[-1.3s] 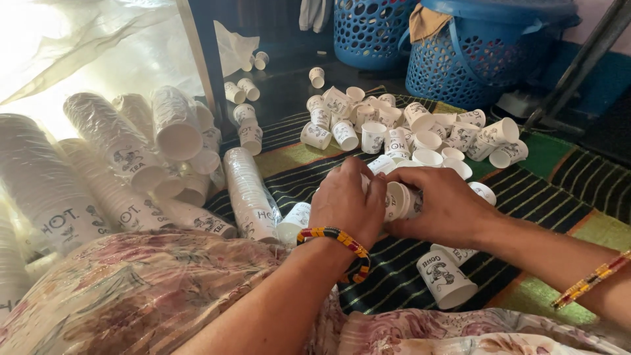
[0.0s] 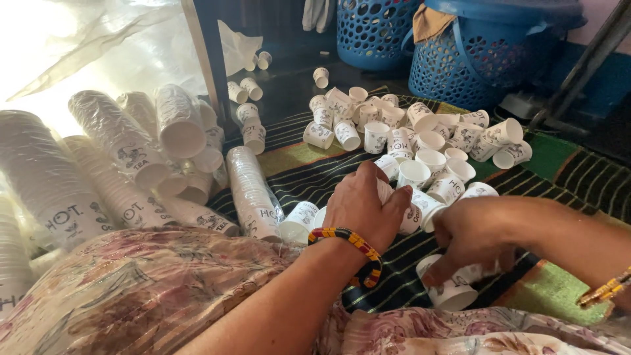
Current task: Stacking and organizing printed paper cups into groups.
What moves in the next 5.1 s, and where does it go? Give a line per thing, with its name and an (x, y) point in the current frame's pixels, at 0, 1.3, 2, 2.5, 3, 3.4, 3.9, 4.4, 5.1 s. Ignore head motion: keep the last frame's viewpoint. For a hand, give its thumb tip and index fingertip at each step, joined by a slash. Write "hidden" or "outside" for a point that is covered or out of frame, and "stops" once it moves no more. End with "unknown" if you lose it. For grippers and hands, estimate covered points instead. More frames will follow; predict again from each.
stack of printed paper cups: (392, 202) (386, 185) (396, 194) (397, 194) (395, 188) (387, 188) (397, 199) (377, 181) (354, 177)
white printed paper cup: (447, 283) (418, 198) hidden hidden hidden hidden hidden hidden hidden
white printed paper cup: (475, 269) (475, 269) (475, 269) (440, 245) (431, 206) (429, 204) (424, 206) hidden hidden
white printed paper cup: (320, 218) (320, 218) (320, 218) hidden hidden hidden hidden hidden (356, 232)
left hand: (408, 188)/(379, 180) (398, 169)/(370, 163) (417, 198)/(381, 173) (417, 198)/(380, 177) (418, 196)/(375, 171) (414, 192)/(370, 180) (429, 201)/(385, 191) (379, 159)/(371, 171) (347, 153)/(354, 168)
right hand: (434, 287)/(457, 250) (409, 172)/(398, 200) (442, 253)/(441, 231) (422, 248)/(420, 232) (414, 174)/(407, 197) (419, 179)/(426, 217) (404, 172)/(419, 213) (391, 223)/(386, 186) (387, 276)/(360, 239)

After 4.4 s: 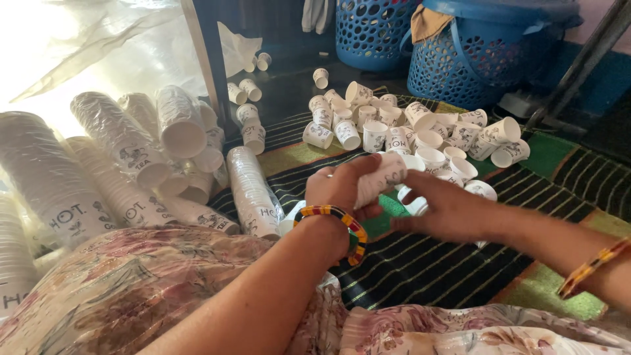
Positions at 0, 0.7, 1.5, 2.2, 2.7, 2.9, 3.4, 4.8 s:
stack of printed paper cups: (375, 179) (353, 175) (355, 182) (368, 195) (373, 216) (377, 224) (389, 219) (380, 211)
white printed paper cup: hidden (355, 230) (369, 227) (403, 208) (404, 212) (400, 219) hidden hidden
white printed paper cup: (480, 229) (480, 229) (480, 229) (480, 229) (480, 229) (480, 229) (471, 231) (431, 212)
left hand: (377, 158)/(369, 170) (345, 152)/(352, 166) (349, 161)/(350, 176) (365, 172)/(362, 187) (382, 191)/(375, 202) (383, 192)/(375, 202) (343, 226)/(340, 231) (388, 186)/(373, 195)
right hand: (389, 222)/(385, 185) (386, 274)/(358, 237) (366, 272)/(360, 222) (396, 233)/(408, 188) (399, 238)/(387, 194) (398, 242)/(384, 199) (487, 231)/(500, 222) (425, 206)/(429, 207)

